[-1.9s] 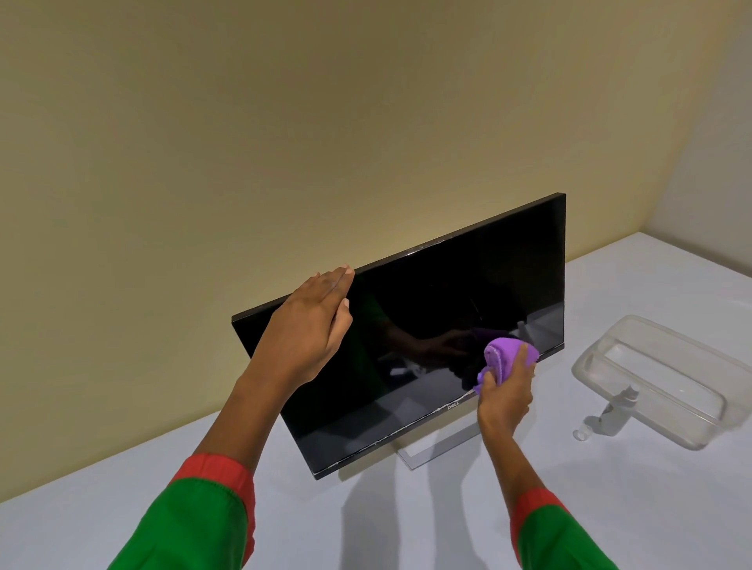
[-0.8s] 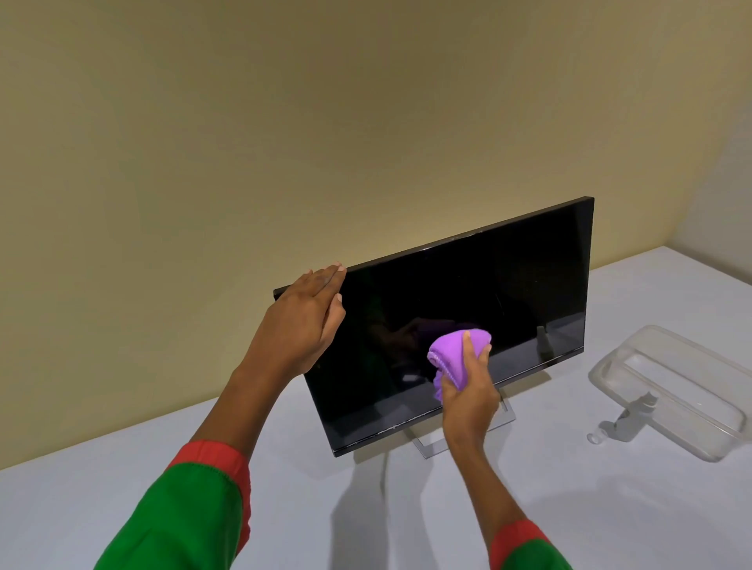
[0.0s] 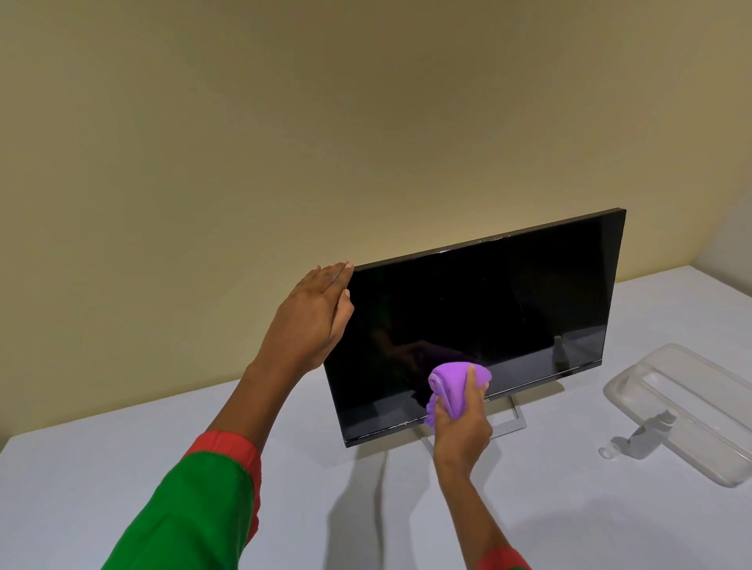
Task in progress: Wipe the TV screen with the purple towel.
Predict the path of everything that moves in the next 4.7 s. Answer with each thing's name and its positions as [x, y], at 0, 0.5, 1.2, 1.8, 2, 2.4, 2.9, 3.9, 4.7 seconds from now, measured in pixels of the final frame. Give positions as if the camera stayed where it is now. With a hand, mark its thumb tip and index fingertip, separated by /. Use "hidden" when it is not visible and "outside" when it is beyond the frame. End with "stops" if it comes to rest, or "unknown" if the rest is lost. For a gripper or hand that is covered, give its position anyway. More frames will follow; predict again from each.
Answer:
purple towel: [455, 387] [493, 371] [487, 370] [424, 354] [463, 348] [410, 393] [453, 384] [405, 419] [381, 431]
left hand: [345, 291]/[350, 263] [334, 296]/[338, 266] [331, 298]/[339, 268] [318, 294]/[327, 268] [320, 295]/[327, 268] [317, 293]/[327, 271] [314, 295]/[326, 273] [306, 297]/[325, 274] [293, 334]/[310, 311]
right hand: [436, 393]/[470, 363] [473, 380]/[512, 361] [469, 379]/[506, 360] [419, 386]/[439, 333] [450, 374]/[482, 334] [403, 437]/[415, 373] [440, 415]/[461, 364] [391, 437]/[414, 396] [371, 454]/[392, 411]

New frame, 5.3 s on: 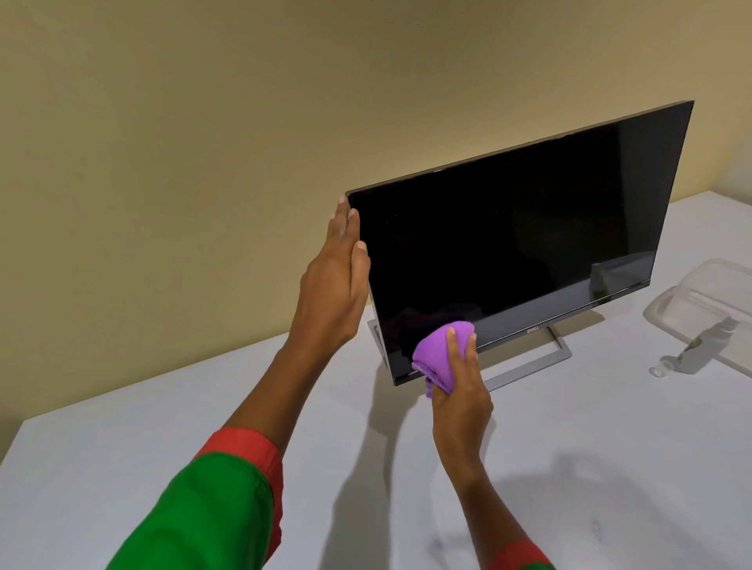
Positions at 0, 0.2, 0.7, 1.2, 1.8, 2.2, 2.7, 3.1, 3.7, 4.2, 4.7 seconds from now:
purple towel: [442, 354] [417, 378] [420, 355] [391, 325] [404, 319] [454, 289] [404, 238] [483, 251] [470, 204] [414, 262] [437, 207]
left hand: [358, 239]/[359, 199] [357, 228]/[359, 189] [356, 226]/[356, 190] [353, 221]/[357, 186] [358, 215]/[359, 183] [357, 203]/[362, 184] [358, 182]/[369, 186] [370, 180]/[382, 174] [380, 160]/[394, 163] [395, 141]/[414, 160] [407, 133]/[431, 155]
right hand: [427, 383]/[454, 332] [408, 412]/[424, 355] [407, 388]/[423, 340] [381, 344]/[386, 302] [382, 347]/[389, 298] [445, 321]/[454, 265] [404, 256]/[391, 207] [469, 296]/[480, 225] [472, 247]/[468, 171] [389, 305]/[393, 240] [431, 227]/[416, 209]

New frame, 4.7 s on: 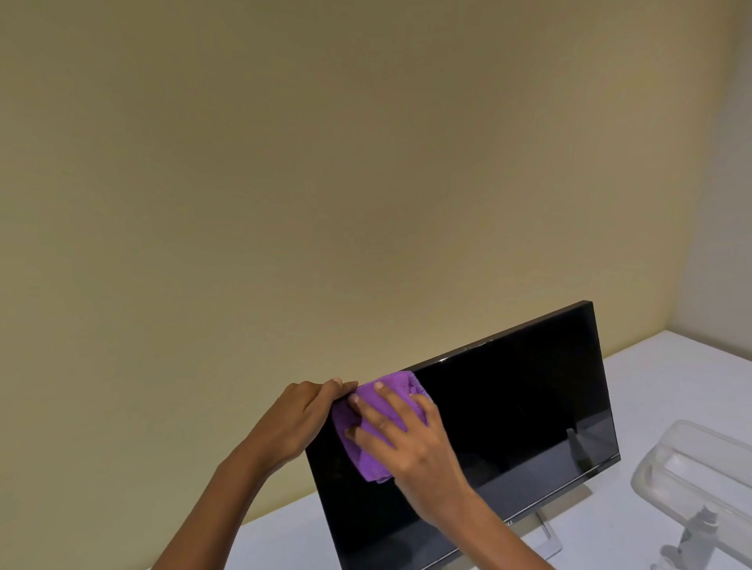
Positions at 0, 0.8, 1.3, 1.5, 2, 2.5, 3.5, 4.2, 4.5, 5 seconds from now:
purple towel: [378, 423] [555, 342] [564, 359] [533, 380] [411, 452] [395, 503] [606, 395] [535, 448] [459, 488] [387, 561]
left hand: [339, 377]/[366, 383] [356, 372]/[369, 380] [354, 390]/[368, 391] [357, 392]/[371, 392] [350, 393]/[362, 389] [349, 394]/[362, 390] [361, 398]/[371, 394] [357, 403]/[368, 393] [349, 400]/[363, 392] [348, 401]/[361, 393]
right hand: [374, 442]/[358, 427] [576, 373]/[547, 329] [573, 395]/[574, 335] [531, 412]/[545, 356] [401, 493]/[400, 426] [400, 542]/[368, 527] [620, 425]/[609, 377] [529, 475]/[543, 428] [461, 526]/[461, 462] outside/[351, 564]

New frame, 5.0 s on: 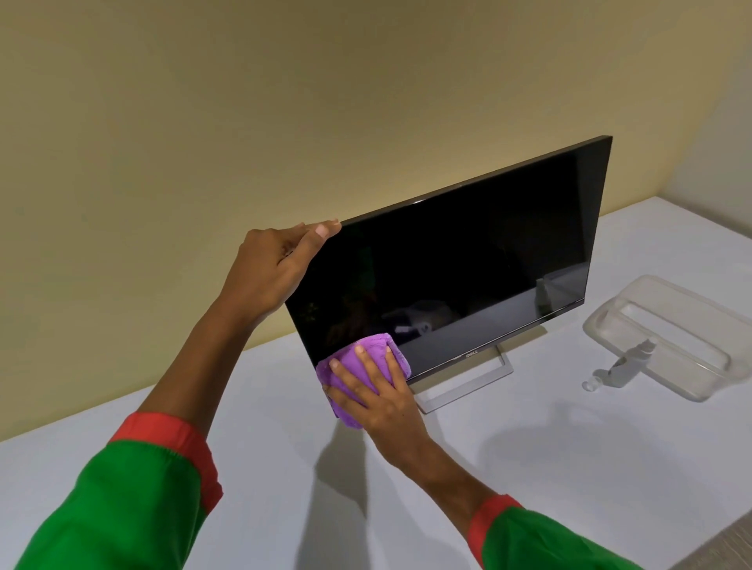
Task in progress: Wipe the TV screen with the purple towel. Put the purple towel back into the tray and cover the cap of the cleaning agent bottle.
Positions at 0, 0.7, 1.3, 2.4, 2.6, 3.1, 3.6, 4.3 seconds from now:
purple towel: [362, 377] [422, 366] [530, 317] [662, 271] [689, 294] [749, 280] [708, 278] [655, 302]
left hand: [323, 226]/[338, 222] [323, 229]/[341, 222] [413, 219]/[404, 200] [545, 228]/[545, 185] [616, 257]/[633, 195] [751, 248]/[729, 218] [694, 262]/[683, 250] [672, 314]/[655, 301]
right hand: [357, 400]/[330, 379] [432, 394]/[405, 387] [564, 343]/[524, 333] [668, 290]/[658, 244] [701, 302]/[684, 276] outside/[719, 254] [703, 271]/[703, 264] [675, 339]/[664, 307]

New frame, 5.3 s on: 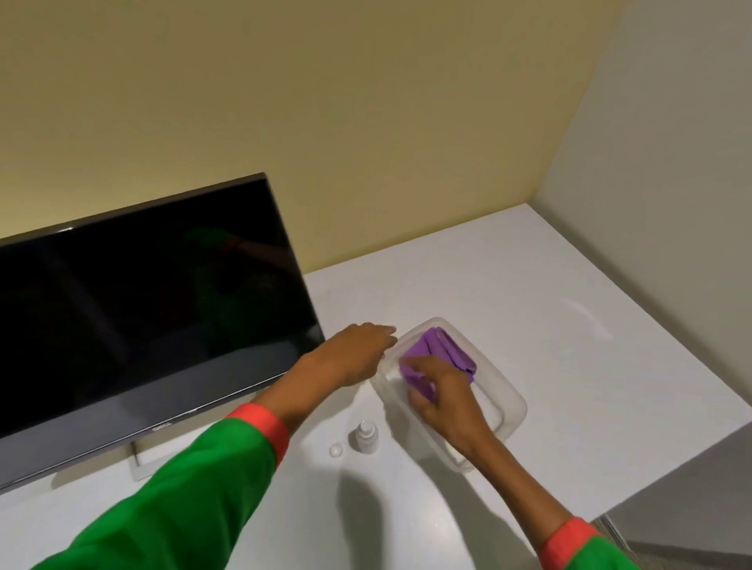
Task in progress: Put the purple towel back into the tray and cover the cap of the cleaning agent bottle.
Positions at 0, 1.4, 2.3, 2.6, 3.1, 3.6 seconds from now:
small white spray bottle: [367, 437] [345, 489] [398, 396] [413, 386] [434, 395] [413, 348]
small clear bottle cap: [336, 450] hidden [360, 348] [389, 344] [407, 330] [427, 328]
left hand: [380, 349]/[397, 338] [316, 473]/[320, 456] [354, 335]/[361, 331] [386, 337]/[390, 326] [404, 329]/[419, 309] [388, 348]/[392, 324]
right hand: [408, 385]/[405, 355] [384, 513]/[351, 475] [384, 409]/[383, 382] [400, 397]/[397, 376] [419, 379]/[403, 393] [405, 357]/[409, 337]

